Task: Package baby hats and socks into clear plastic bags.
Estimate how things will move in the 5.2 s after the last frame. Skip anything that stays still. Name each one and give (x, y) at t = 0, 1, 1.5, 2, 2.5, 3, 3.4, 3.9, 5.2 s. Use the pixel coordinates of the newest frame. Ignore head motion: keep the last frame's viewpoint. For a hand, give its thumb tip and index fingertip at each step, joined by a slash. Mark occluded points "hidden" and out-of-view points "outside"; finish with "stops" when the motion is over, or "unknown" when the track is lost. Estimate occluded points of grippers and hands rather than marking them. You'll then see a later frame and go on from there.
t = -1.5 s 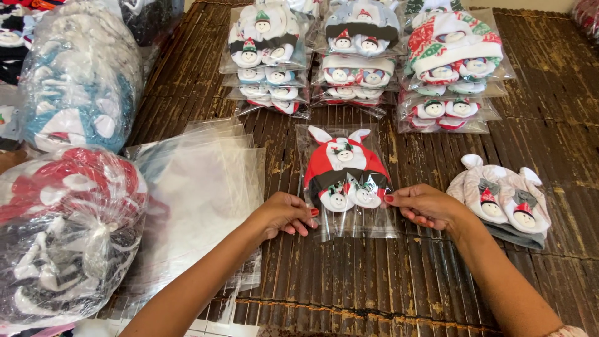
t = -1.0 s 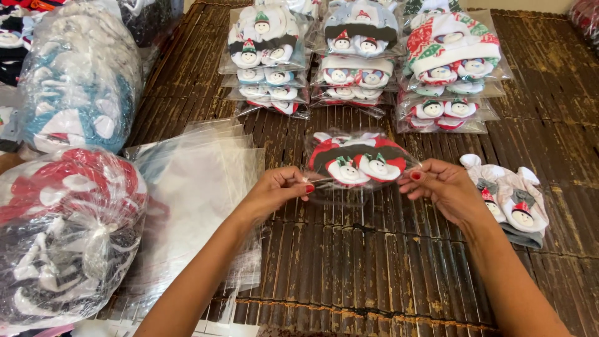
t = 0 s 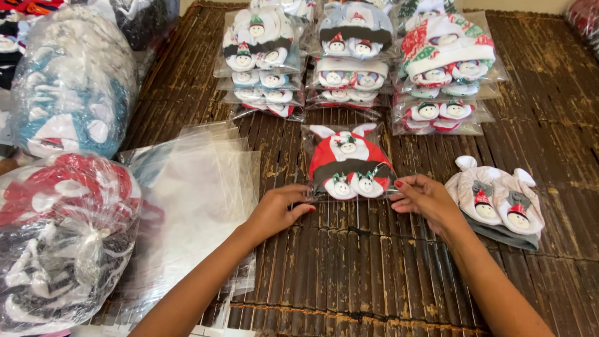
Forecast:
bagged red hat and sock set: (349, 164) (351, 163) (348, 164) (347, 165) (335, 166) (271, 164) (254, 149) (260, 136) (268, 121)
left hand: (309, 206)/(307, 205) (320, 188)/(315, 168) (305, 185)/(293, 171) (316, 209)/(323, 223) (311, 176)/(301, 179) (247, 181)/(233, 180) (245, 151)/(233, 154) (254, 138)/(238, 145) (259, 127)/(253, 127)
right hand: (397, 183)/(398, 183) (387, 189)/(392, 167) (397, 191)/(406, 170) (387, 183)/(397, 166) (364, 203)/(370, 171) (345, 209)/(344, 185) (348, 209)/(344, 193) (357, 214)/(351, 200) (365, 216)/(358, 203)

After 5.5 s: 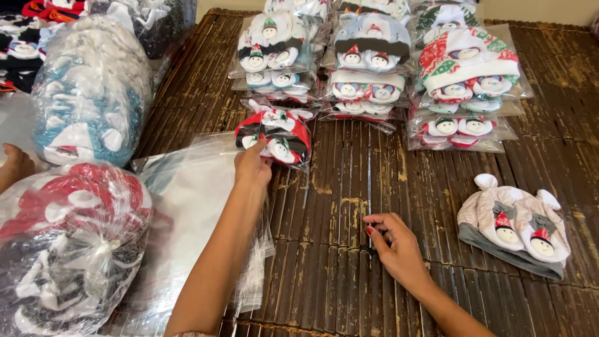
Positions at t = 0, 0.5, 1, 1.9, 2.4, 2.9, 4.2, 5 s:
beige baby hat with ears: (512, 225) (512, 225) (512, 225) (512, 225) (461, 203) (386, 232) (388, 235) (393, 225)
beige snowman baby sock: (503, 227) (503, 227) (503, 227) (503, 227) (441, 207) (371, 243) (421, 211) (379, 263)
beige snowman baby sock: (541, 237) (541, 237) (541, 237) (541, 237) (484, 208) (410, 240) (472, 222) (472, 222)
left hand: (260, 141)/(256, 143) (254, 134)/(235, 114) (304, 131)/(290, 111) (279, 128)/(265, 99) (354, 201)/(360, 184) (360, 236)/(363, 202) (376, 276)/(374, 254) (380, 249)/(383, 242)
right hand: (374, 235)/(366, 220) (371, 236)/(365, 220) (370, 237)/(365, 222) (431, 236)/(427, 214) (445, 222)/(446, 201) (423, 223)/(425, 221) (462, 200)/(437, 198) (384, 267)/(382, 248)

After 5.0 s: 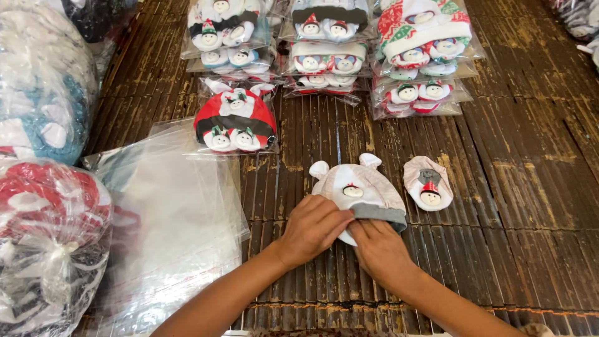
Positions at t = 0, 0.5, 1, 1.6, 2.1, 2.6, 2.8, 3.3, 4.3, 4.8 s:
beige snowman baby sock: (428, 183) (428, 183) (428, 183) (428, 183) (421, 183) (423, 174) (430, 181) (372, 241) (382, 241) (380, 243)
left hand: (348, 219)/(351, 213) (342, 215)/(343, 213) (340, 227)/(350, 215) (332, 230)/(352, 213) (332, 235)/(348, 198) (341, 229)/(353, 210) (359, 238)/(370, 225) (369, 218)/(375, 219) (369, 230)/(374, 222) (366, 236)/(377, 222)
right hand: (356, 238)/(352, 220) (383, 250)/(367, 234) (346, 245)/(361, 229) (354, 247)/(352, 243) (439, 197)/(430, 181) (435, 193)/(429, 180) (445, 182)/(438, 176) (386, 265)/(365, 247) (402, 243)/(395, 233) (386, 244)/(390, 238)

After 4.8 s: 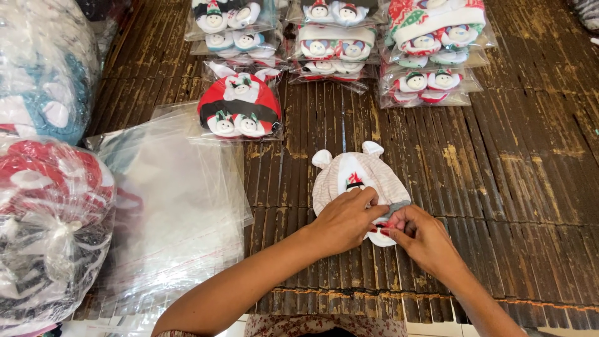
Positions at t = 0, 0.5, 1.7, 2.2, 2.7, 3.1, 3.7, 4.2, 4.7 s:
beige snowman baby sock: (348, 229) (348, 229) (339, 227) (334, 233) (347, 241) (348, 237) (344, 233) (345, 236) (355, 223)
left hand: (369, 225)/(380, 212) (354, 212)/(367, 206) (326, 219)/(329, 214) (326, 220)/(328, 215) (342, 230)/(352, 225) (346, 234)/(349, 215) (338, 222)/(341, 217) (333, 225)/(339, 222) (338, 214)/(349, 207)
right hand: (388, 235)/(392, 229) (398, 216)/(398, 202) (343, 236)/(344, 231) (343, 240)/(342, 234) (383, 241)/(380, 229) (390, 228)/(389, 224) (383, 225)/(381, 214) (387, 184)/(396, 187) (392, 168)/(400, 166)

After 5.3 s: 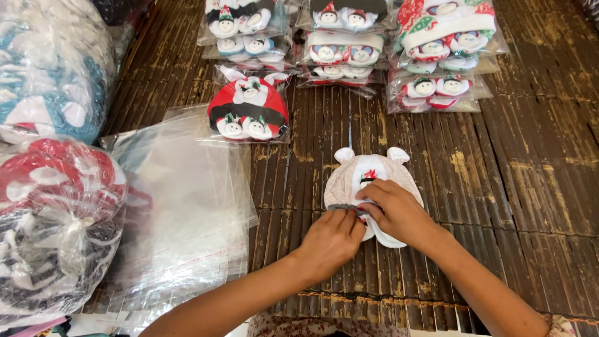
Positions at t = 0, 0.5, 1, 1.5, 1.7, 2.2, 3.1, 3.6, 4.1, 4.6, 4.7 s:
beige snowman baby sock: (365, 228) (357, 228) (359, 228) (357, 227) (359, 227) (358, 228) (355, 227) stops
clear plastic bag: (186, 202) (186, 202) (186, 202) (186, 202) (186, 202) (186, 202) (186, 202) (186, 202) (186, 202) (188, 212) (179, 215)
left hand: (346, 231)/(353, 220) (345, 224)/(348, 212) (346, 218)/(350, 214) (336, 217)/(346, 211) (342, 219)/(354, 213) (344, 216)/(353, 214) (336, 220)/(356, 211) (354, 210)/(356, 205) (346, 205)/(350, 193) (228, 220)/(225, 208) (196, 227)/(191, 217)
right hand: (367, 209)/(361, 199) (374, 218)/(366, 216) (391, 200)/(383, 198) (383, 200)/(379, 199) (378, 207)/(376, 202) (375, 160)/(371, 153) (399, 165)/(398, 162) (399, 223)/(398, 218) (394, 216)/(392, 205) (416, 200)/(413, 189) (416, 202)/(413, 189)

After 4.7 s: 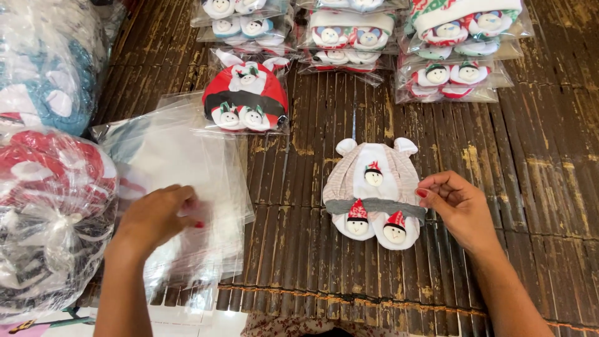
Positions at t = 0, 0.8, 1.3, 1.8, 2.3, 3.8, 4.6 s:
beige baby hat with ears: (373, 179) (373, 179) (373, 179) (382, 178) (378, 174) (388, 217) (387, 219)
beige snowman baby sock: (357, 224) (357, 224) (357, 224) (361, 222) (357, 223) (377, 267) (378, 267)
beige snowman baby sock: (395, 231) (395, 231) (395, 231) (400, 228) (394, 230) (414, 278) hidden
clear plastic bag: (180, 208) (339, 141) (353, 145) (359, 150) (355, 152) (346, 153) (349, 144)
left hand: (197, 221)/(192, 210) (352, 178)/(343, 165) (345, 165)/(346, 161) (363, 187)/(365, 179) (360, 176)/(364, 176) (367, 171)/(374, 172) (383, 189)/(399, 177)
right hand: (425, 200)/(423, 186) (377, 184)/(371, 185) (414, 157)/(399, 170) (395, 191)/(416, 188) (376, 177)/(385, 166) (361, 229)/(359, 197) (368, 231)/(366, 214)

